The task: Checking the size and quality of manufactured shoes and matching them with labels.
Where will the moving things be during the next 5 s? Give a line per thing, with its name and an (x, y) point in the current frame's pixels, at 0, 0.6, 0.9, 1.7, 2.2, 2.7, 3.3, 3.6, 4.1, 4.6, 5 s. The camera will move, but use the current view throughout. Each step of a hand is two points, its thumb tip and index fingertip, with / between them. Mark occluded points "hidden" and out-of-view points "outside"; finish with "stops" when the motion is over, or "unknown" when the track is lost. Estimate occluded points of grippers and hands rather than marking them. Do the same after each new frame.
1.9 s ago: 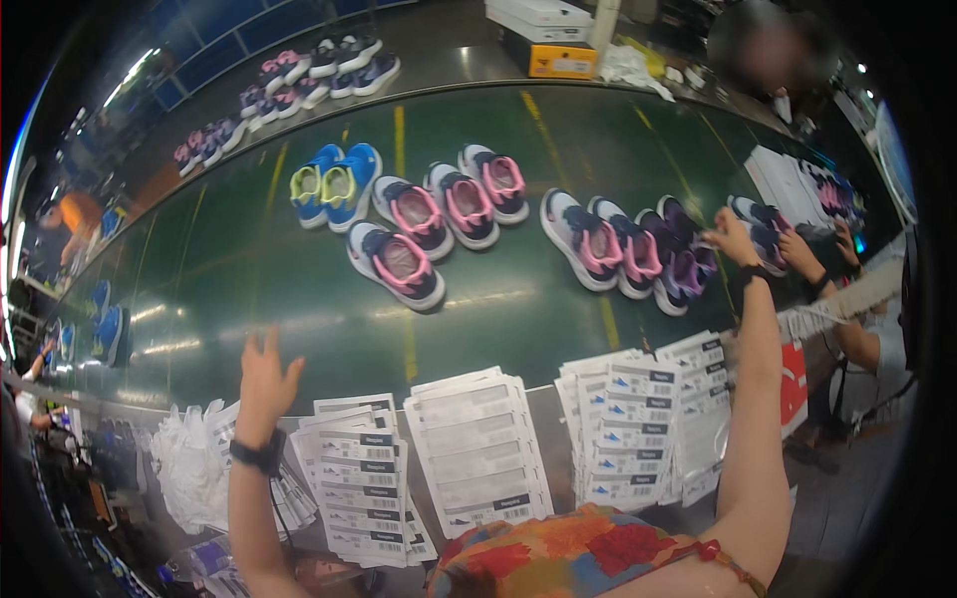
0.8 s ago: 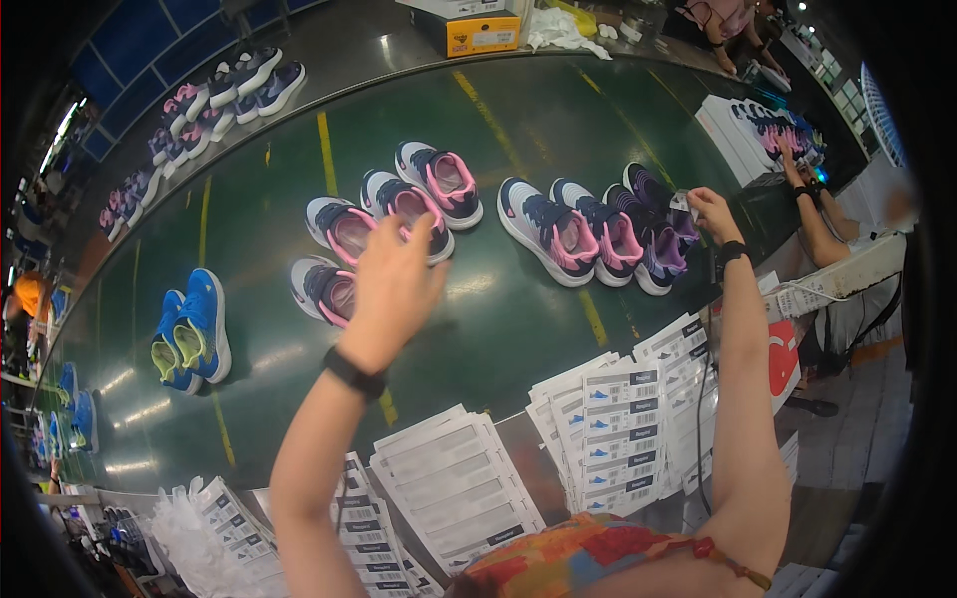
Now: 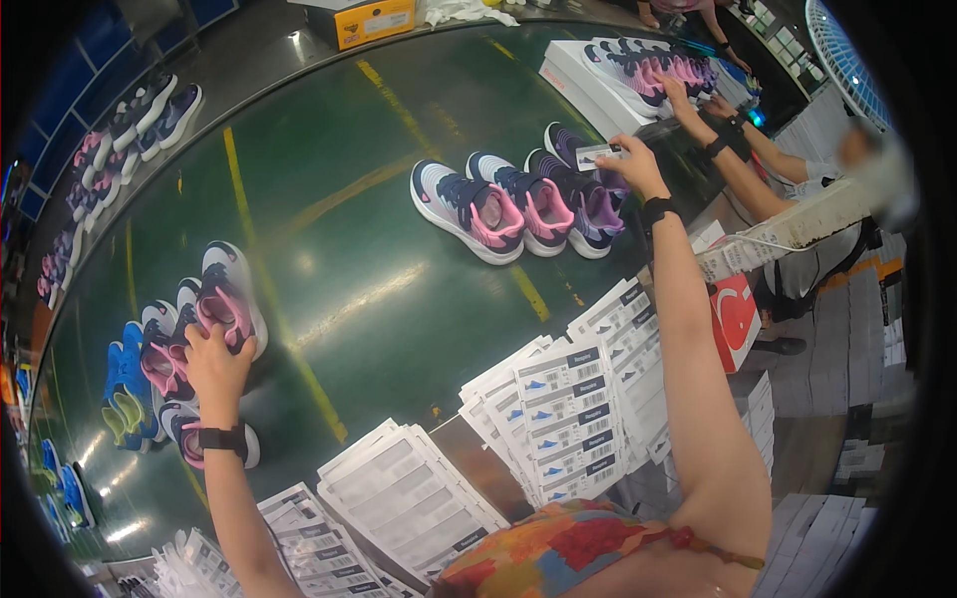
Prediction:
navy, grey and pink sneaker: (197, 437) (228, 423) stops
navy, grey and pink sneaker: (163, 351) (195, 340) stops
navy, grey and pink sneaker: (193, 317) (237, 326) stops
navy, grey and pink sneaker: (232, 299) (256, 284) stops
navy, grey and pink sneaker: (468, 211) (483, 199) (438, 301) (415, 504) (410, 505) (408, 512) (408, 507) (424, 532) (420, 532) (386, 464) (415, 291)
navy, grey and pink sneaker: (525, 202) (527, 178) (517, 258) (485, 492) (485, 492) (485, 492) (489, 480) (494, 503) (477, 515) (506, 420) (494, 228)
small barcode label: (597, 155) (613, 152) (617, 150) (624, 145) (626, 141) (633, 140) hidden hidden hidden (662, 213) hidden
left hand: (248, 347)/(218, 333) (434, 513)/(413, 461) (406, 518)/(334, 457) (421, 569)/(376, 514) (416, 562)/(377, 519) (422, 567)/(376, 521) (441, 539)/(420, 529) (410, 503)/(393, 502) (407, 510)/(388, 514) (342, 494)/(354, 438) (408, 285)/(386, 285)
right hand: (597, 166)/(609, 149) (533, 243)/(534, 201) (473, 371)/(489, 347) (645, 131)/(653, 136) (639, 142)/(646, 145) (644, 136)/(659, 132) (517, 504)/(502, 494) (438, 469)/(441, 462) (435, 493)/(435, 482) (584, 385)/(496, 405) (489, 233)/(524, 189)

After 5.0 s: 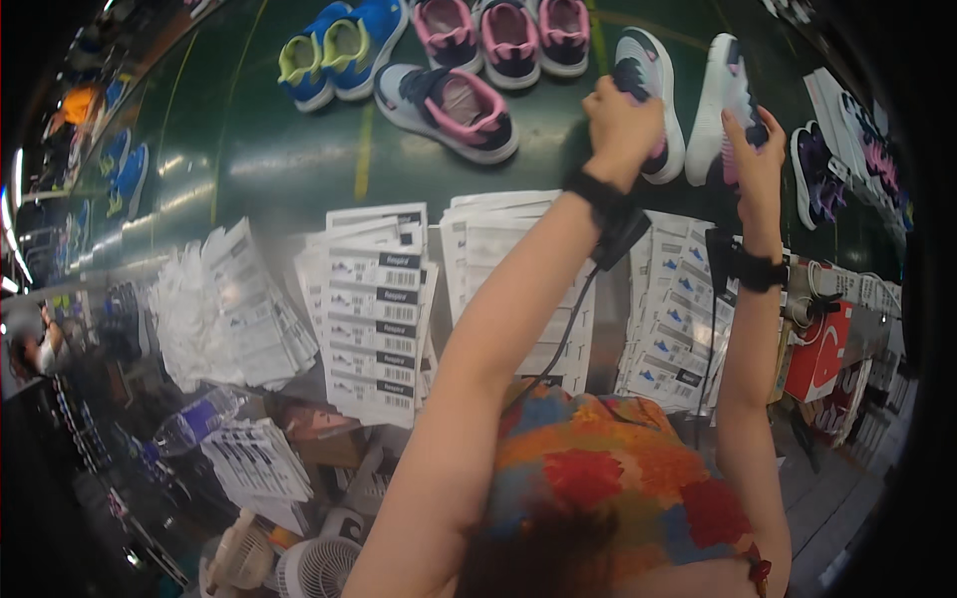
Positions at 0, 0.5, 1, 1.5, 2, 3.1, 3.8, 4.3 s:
navy, grey and pink sneaker: (648, 105) (604, 151) stops
navy, grey and pink sneaker: (730, 111) (658, 151) stops
bunch of barcode label sheets: (371, 329) (376, 330) (312, 386) (325, 368) (330, 328) (288, 410) (434, 240) (434, 240)
partly used barcode label sheet: hidden hidden hidden hidden hidden hidden (403, 214) (443, 254)
left hand: (642, 98)/(616, 89) (357, 316)/(328, 298) (275, 371)/(276, 346) (303, 361)/(309, 333) (312, 353)/(312, 325) (266, 397)/(279, 380) (375, 350)/(317, 261) (465, 364)/(395, 290)
right hand: (725, 110)/(756, 110) (531, 280)/(533, 257) (432, 279)/(458, 259) (422, 288)/(443, 264) (420, 267)/(420, 261) (396, 248)/(403, 213) (501, 204)/(497, 148) (585, 235)/(590, 160)

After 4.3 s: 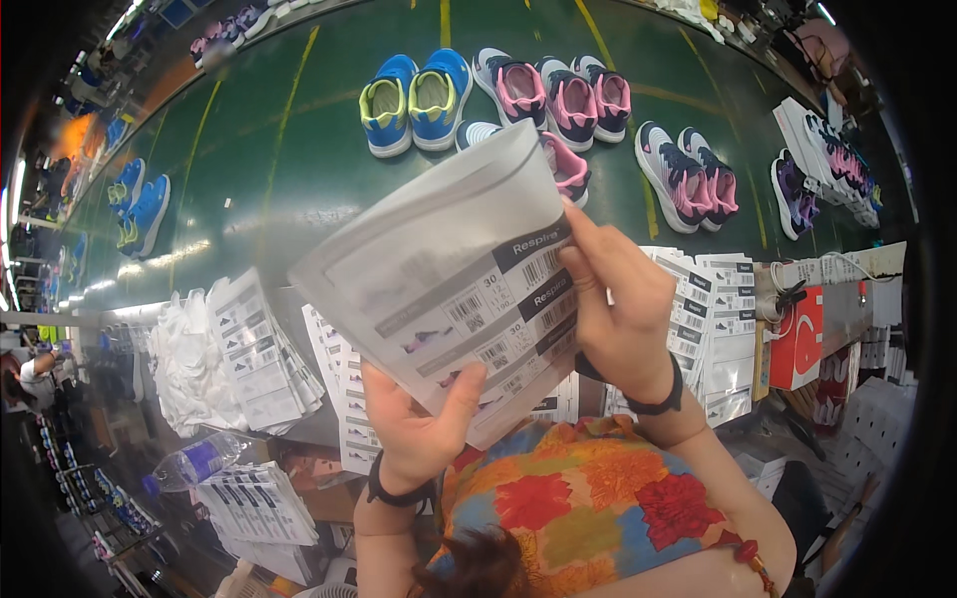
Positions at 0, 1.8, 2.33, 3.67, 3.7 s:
pair of blue and lime sneakers: (414, 102) (445, 82) (378, 108) stops
navy, grey and pink sneaker: (556, 164) (556, 164) (561, 163) (557, 96) (557, 96)
navy, grey and pink sneaker: (568, 103) (568, 103) (589, 109) (572, 353) (568, 354)
navy, grey and pink sneaker: (604, 99) (604, 99) (627, 98) (653, 349) (653, 351)
small barcode label: (478, 296) (756, 160) (784, 162) stops
left hand: (478, 378)/(415, 319) (468, 138)/(438, 119) (592, 233)/(584, 181) (595, 274)/(589, 271) (593, 268)/(587, 265)
right hand: (564, 259)/(561, 200) (743, 164)/(782, 151) (601, 159)/(611, 131) (650, 267)/(652, 263) (650, 261)/(651, 262)

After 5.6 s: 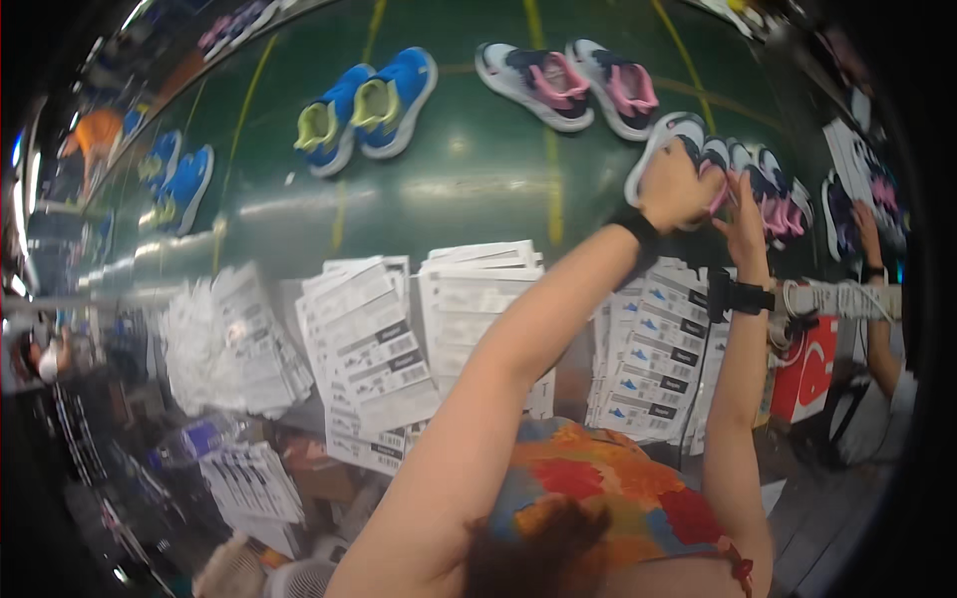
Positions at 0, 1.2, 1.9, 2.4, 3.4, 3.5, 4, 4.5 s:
navy, grey and pink sneaker: (535, 85) (535, 85) (535, 85) (535, 85) (457, 309) (468, 313) (486, 309) (497, 321)
navy, grey and pink sneaker: (613, 87) (613, 87) (613, 87) (613, 87) (515, 300) (532, 306) (545, 310) (556, 305)
navy, grey and pink sneaker: (664, 154) (685, 172) stops
navy, grey and pink sneaker: (716, 176) (728, 196) stops
partly used barcode label sheet: hidden (419, 342) (463, 278) (363, 352) stops
small barcode label: hidden (422, 384) (520, 412) (737, 179) stops
left hand: (717, 184)/(681, 150) (373, 365)/(376, 339) (375, 284)/(398, 265) (327, 288)/(302, 232) (500, 405)/(444, 315) (498, 400)/(459, 327) (501, 351)/(496, 329) (508, 371)/(499, 346)
right hand: (735, 191)/(729, 177) (500, 346)/(500, 334) (593, 395)/(592, 394) (739, 182)/(795, 188) (521, 422)/(522, 373) (527, 427)/(524, 386) (562, 350)/(570, 334) (575, 372)/(578, 354)

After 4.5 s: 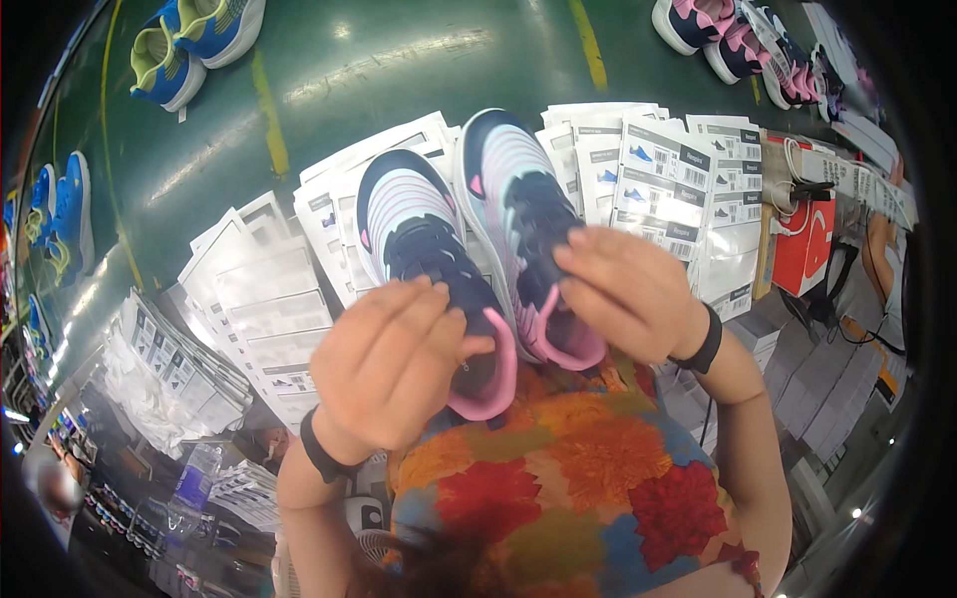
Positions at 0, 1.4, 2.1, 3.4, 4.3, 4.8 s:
navy, grey and pink sneaker: (434, 269) (419, 291) (362, 2) (559, 17) stops
navy, grey and pink sneaker: (529, 236) (568, 286) outside (352, 35) stops
bunch of barcode label sheets: (221, 247) (221, 247) (221, 247) (256, 464) (287, 453) (272, 463)
left hand: (470, 331)/(447, 311) (410, 358)/(392, 230) (329, 46)/(322, 9) (222, 436)/(235, 429) (257, 388)/(246, 385) (243, 416)/(252, 406)
right hand: (565, 303)/(569, 283) (639, 271)/(600, 199) outside (252, 267)/(256, 224) (353, 366)/(316, 354) (318, 288)/(298, 254)

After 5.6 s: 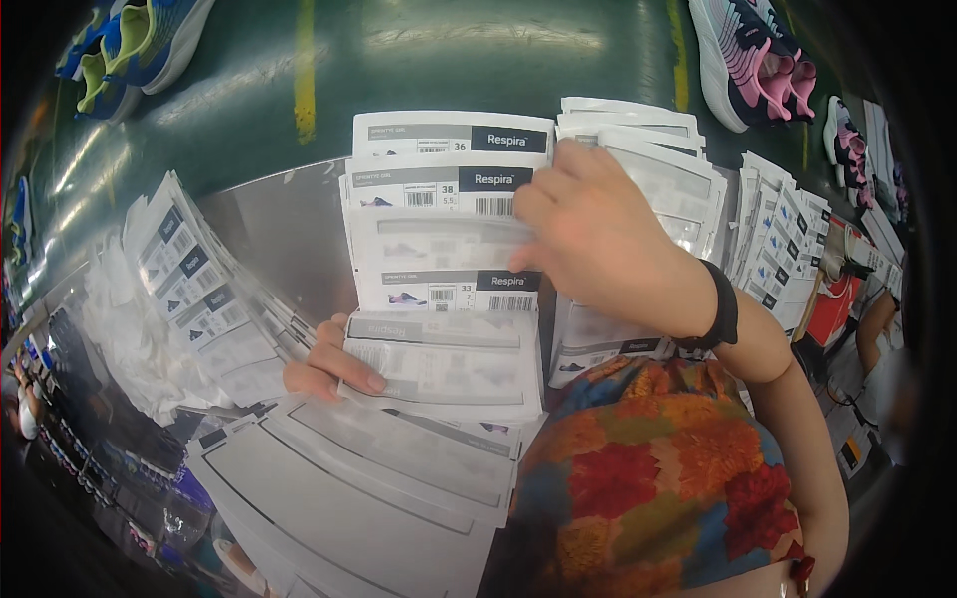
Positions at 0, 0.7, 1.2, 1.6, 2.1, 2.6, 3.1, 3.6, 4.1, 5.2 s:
bunch of barcode label sheets: (351, 493) (361, 485) (359, 488) (324, 522) (349, 318) (395, 325) (419, 345) (423, 333) (417, 327) (432, 354)
left hand: (344, 418)/(338, 399) (334, 385)/(326, 385) (335, 421)/(338, 426) (270, 455)/(281, 465) (298, 373)/(278, 328) (286, 399)/(287, 355) (277, 416)/(280, 402) (318, 400)/(320, 344) (323, 372)/(322, 322) (389, 380)/(308, 311)
right hand: (526, 248)/(543, 219) (512, 330)/(501, 273) (516, 139)/(515, 114) (575, 243)/(579, 217) (520, 427)/(505, 376) (561, 335)/(532, 313) (558, 351)/(531, 302) (574, 367)/(544, 320) (528, 337)/(503, 307) (514, 398)/(499, 386)

